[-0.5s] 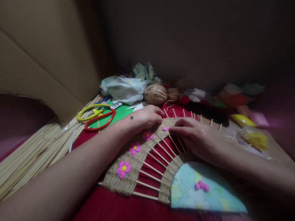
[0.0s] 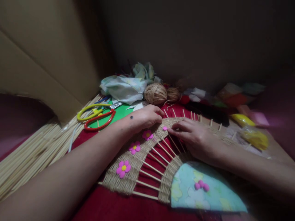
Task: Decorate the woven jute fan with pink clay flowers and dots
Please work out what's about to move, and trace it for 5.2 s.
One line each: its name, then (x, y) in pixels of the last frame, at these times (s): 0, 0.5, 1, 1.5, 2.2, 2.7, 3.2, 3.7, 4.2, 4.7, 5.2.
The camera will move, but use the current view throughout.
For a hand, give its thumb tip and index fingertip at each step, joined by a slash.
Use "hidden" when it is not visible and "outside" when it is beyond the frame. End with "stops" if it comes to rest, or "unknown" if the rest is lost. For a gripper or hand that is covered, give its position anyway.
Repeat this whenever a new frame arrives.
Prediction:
small pink clay ball: (197, 186) (197, 186) (197, 186) (204, 178) (215, 164) (210, 158) (168, 113) (168, 122) (168, 129) stops
small pink clay ball: (201, 183) (201, 183) (201, 183) (207, 177) (217, 168) (216, 164) (197, 132) hidden hidden hidden hidden
small pink clay ball: (206, 187) (206, 187) (206, 187) (212, 181) (221, 172) (219, 169) hidden hidden hidden hidden hidden
left hand: (161, 122)/(165, 118) (160, 122)/(165, 118) (162, 122)/(165, 118) (164, 122)/(165, 117) (220, 170)/(228, 163) (218, 166)/(218, 166) (172, 119)/(176, 112) (170, 125)/(169, 127) (169, 127)/(168, 128) (170, 128)/(166, 129) (168, 128)/(164, 130)
right hand: (179, 134)/(165, 133) (184, 132)/(168, 133) (204, 172)/(205, 180) unknown

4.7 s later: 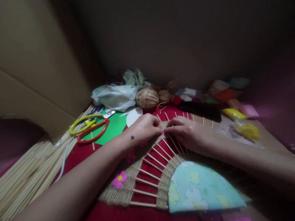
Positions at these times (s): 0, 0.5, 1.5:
right hand: (172, 130)/(162, 134) (172, 132)/(160, 135) (172, 137)/(159, 135)

